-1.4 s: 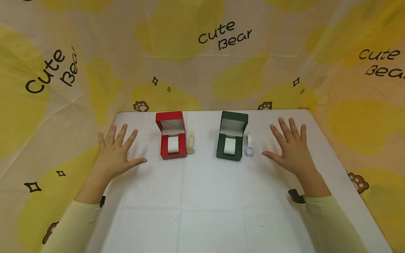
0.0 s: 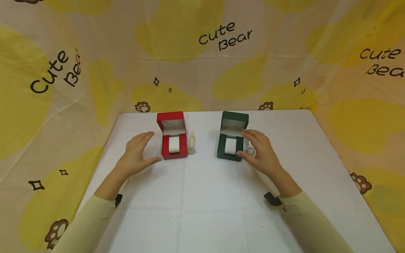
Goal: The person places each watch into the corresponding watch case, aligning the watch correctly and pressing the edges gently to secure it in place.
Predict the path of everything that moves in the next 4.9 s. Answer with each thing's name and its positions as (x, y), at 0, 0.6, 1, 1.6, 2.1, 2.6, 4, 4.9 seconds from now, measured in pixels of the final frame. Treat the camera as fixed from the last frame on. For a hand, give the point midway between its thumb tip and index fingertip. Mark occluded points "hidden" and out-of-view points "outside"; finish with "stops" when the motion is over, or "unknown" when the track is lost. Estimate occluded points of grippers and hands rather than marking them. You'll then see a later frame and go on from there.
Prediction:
left hand: (155, 147) (159, 146) (161, 145) (166, 144) (169, 144) (170, 144) (171, 144) (168, 140)
right hand: (238, 144) (222, 145) (213, 147) (202, 148) (196, 149) (192, 150) (190, 147) (199, 148)

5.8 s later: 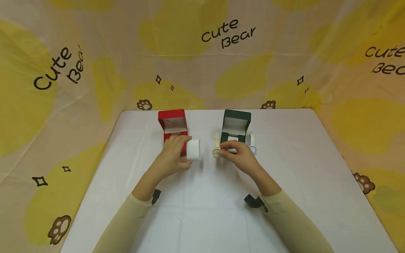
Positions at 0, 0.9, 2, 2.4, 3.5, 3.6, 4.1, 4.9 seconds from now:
gold watch with cream strap: (216, 150) (217, 154) (214, 153) (206, 146) (207, 146) (207, 146) (207, 144) (206, 142)
white watch cushion: (193, 150) (209, 159) (210, 159) (204, 150) (204, 150) (204, 150) (204, 148) (203, 147)
left hand: (189, 151) (205, 160) (206, 159) (201, 152) (201, 151) stops
right hand: (216, 150) (217, 154) (215, 153) (212, 157) stops

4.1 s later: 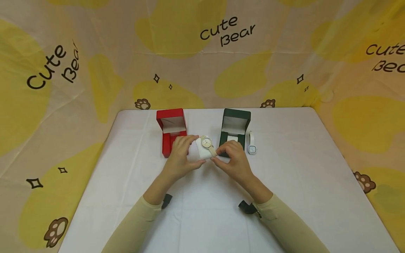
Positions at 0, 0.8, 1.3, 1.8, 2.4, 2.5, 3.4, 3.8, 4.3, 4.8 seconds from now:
gold watch with cream strap: (206, 143) (205, 142) (207, 145) (212, 152) (212, 152) (212, 151) (212, 154) stops
white watch cushion: (203, 148) (202, 146) (205, 149) (210, 154) (210, 154) (210, 154) (211, 157) (210, 155) stops
left hand: (199, 150) (198, 148) (199, 150) (204, 155) stops

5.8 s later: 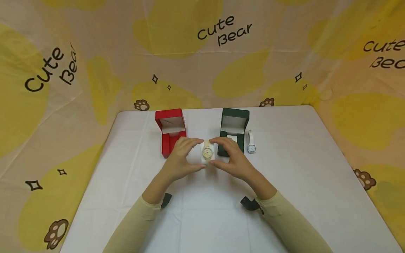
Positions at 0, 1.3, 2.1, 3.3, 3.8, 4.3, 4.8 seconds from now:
gold watch with cream strap: (207, 153) (198, 149) (186, 144) (172, 138) stops
white watch cushion: (207, 153) (198, 151) (186, 146) (173, 141) stops
left hand: (202, 155) (193, 152) (180, 148) (167, 141) stops
right hand: (208, 152) (202, 151) (189, 146) (175, 140) stops

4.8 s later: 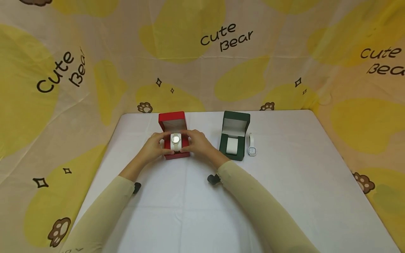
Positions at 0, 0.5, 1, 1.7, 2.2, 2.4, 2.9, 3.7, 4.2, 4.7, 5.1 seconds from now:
left hand: (171, 143) (170, 143) (170, 144) (170, 144) (170, 143) (170, 143) (170, 143) (169, 142) (162, 140) (154, 134) (153, 128)
right hand: (177, 142) (178, 142) (177, 143) (178, 143) (178, 142) (178, 141) (177, 141) (179, 140) (182, 138) (186, 130) (186, 123)

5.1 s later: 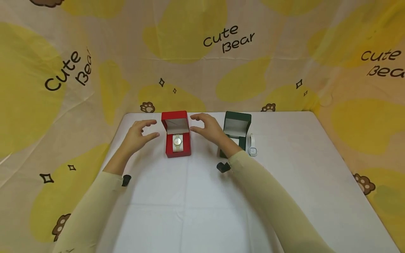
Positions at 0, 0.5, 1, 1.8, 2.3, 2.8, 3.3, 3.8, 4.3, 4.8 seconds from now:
left hand: (155, 128) (156, 121) (157, 117) (160, 116) (160, 117) (160, 119) (160, 121) (159, 123) stops
right hand: (188, 123) (187, 115) (184, 113) (182, 114) (182, 115) (182, 117) (182, 119) (182, 122) stops

